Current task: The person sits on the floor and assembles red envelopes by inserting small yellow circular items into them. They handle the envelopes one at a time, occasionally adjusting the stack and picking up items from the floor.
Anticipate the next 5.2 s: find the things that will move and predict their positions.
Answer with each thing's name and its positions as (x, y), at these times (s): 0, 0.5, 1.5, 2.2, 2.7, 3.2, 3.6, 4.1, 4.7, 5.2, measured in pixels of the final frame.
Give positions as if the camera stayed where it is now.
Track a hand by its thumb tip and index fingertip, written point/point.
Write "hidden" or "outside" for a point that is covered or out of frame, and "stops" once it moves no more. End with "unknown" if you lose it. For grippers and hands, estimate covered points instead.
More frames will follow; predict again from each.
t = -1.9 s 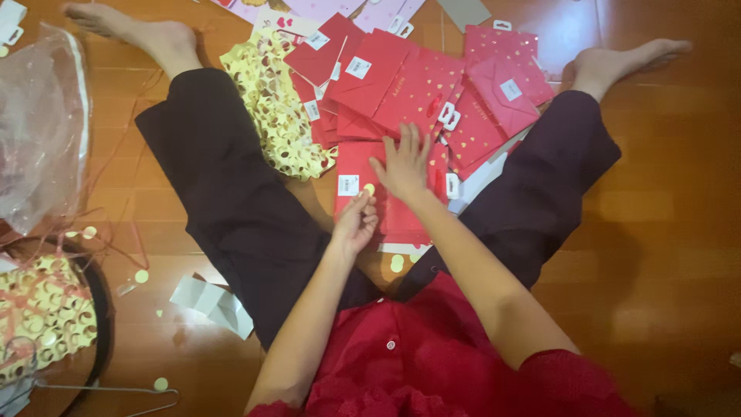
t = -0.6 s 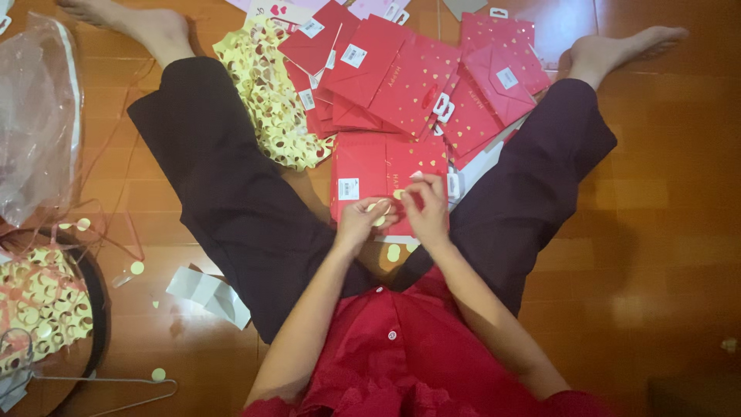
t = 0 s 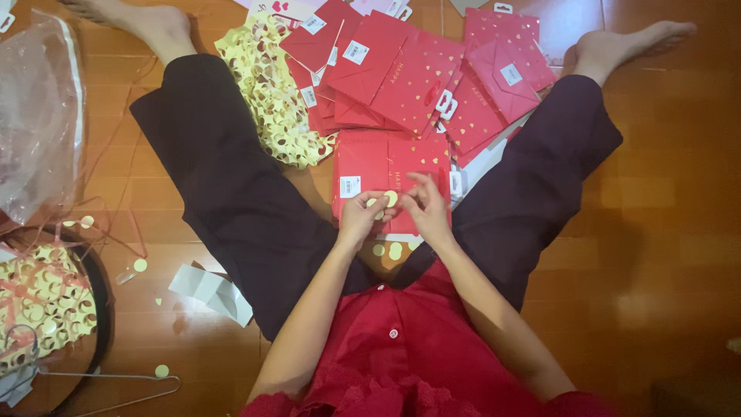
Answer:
red gift bag with gold hearts: (391, 181) (391, 181) (391, 181) (391, 181) (391, 181) (391, 181) (391, 181) (391, 181) (394, 183) (429, 134)
bunch of small yellow round stickers: (383, 202) (384, 208) (385, 212) (387, 212) (381, 218) (380, 218) (388, 213) (387, 214) (386, 213) (375, 194)
left hand: (385, 197)/(389, 196) (387, 209)/(388, 206) (384, 205)/(388, 207) (382, 203)/(389, 207) (379, 203)/(388, 206) (379, 204)/(387, 208) (384, 208)/(390, 212) (382, 210)/(389, 213) (382, 207)/(388, 212) (369, 183)/(378, 183)
right hand: (404, 197)/(408, 175) (395, 209)/(396, 192) (398, 207)/(398, 202) (394, 210)/(390, 198) (396, 214)/(389, 199) (395, 217)/(388, 202) (396, 186)/(398, 167) (390, 188)/(406, 161) (438, 195)/(455, 172) (491, 151)/(499, 144)

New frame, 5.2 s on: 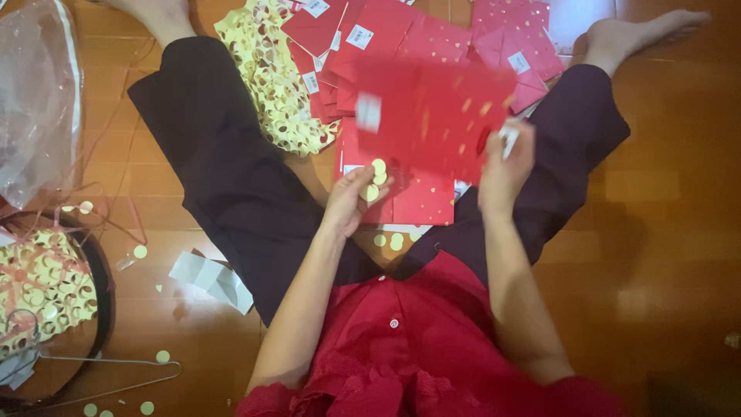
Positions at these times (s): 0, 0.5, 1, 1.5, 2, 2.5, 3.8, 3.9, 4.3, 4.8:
red gift bag with gold hearts: (431, 118) (429, 63) stops
yellow sticker sheet with round holes: (273, 79) (273, 79) (273, 79) (273, 79) (273, 79) (272, 55) (384, 118) (388, 139) (394, 158) (385, 144)
left hand: (369, 169)/(378, 169) (368, 162)/(376, 162) (378, 184)/(386, 188) (354, 186)/(361, 177) (310, 167)/(316, 168) (291, 130)/(295, 130) (357, 119)/(361, 108) (353, 132)/(360, 126) (338, 144)/(346, 139) (348, 158)/(350, 143)
right hand: (494, 136)/(503, 129) (431, 130)/(426, 124) (395, 191)/(394, 183) (375, 186)/(372, 183) (330, 143)/(323, 137) (307, 124)/(300, 110) (431, 146)/(422, 147) (437, 167)/(427, 167) (451, 189)/(453, 190) (390, 203)/(399, 158)

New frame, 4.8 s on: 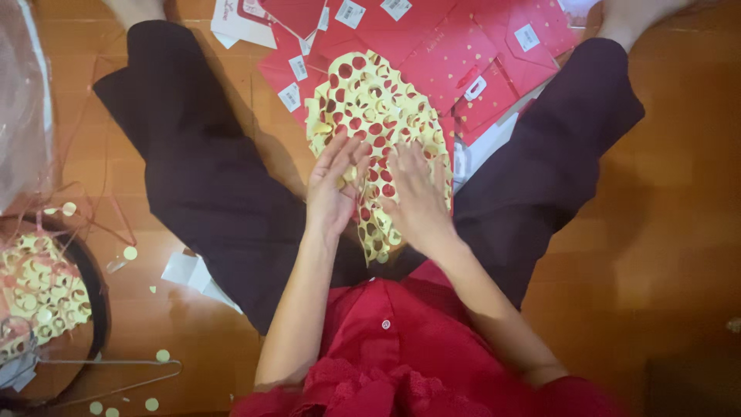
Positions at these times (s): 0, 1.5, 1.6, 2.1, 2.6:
yellow sticker sheet with round holes: (380, 141) (362, 128) (362, 126) (368, 135) (372, 129)
left hand: (340, 155)/(343, 136) (339, 182)/(343, 165) (338, 180)/(342, 167) (350, 177)/(356, 171) (358, 177)/(361, 179)
right hand: (385, 202)/(395, 155) (358, 177)/(345, 156) (354, 174)/(349, 160) (372, 169)/(372, 164) (370, 171)/(375, 168)

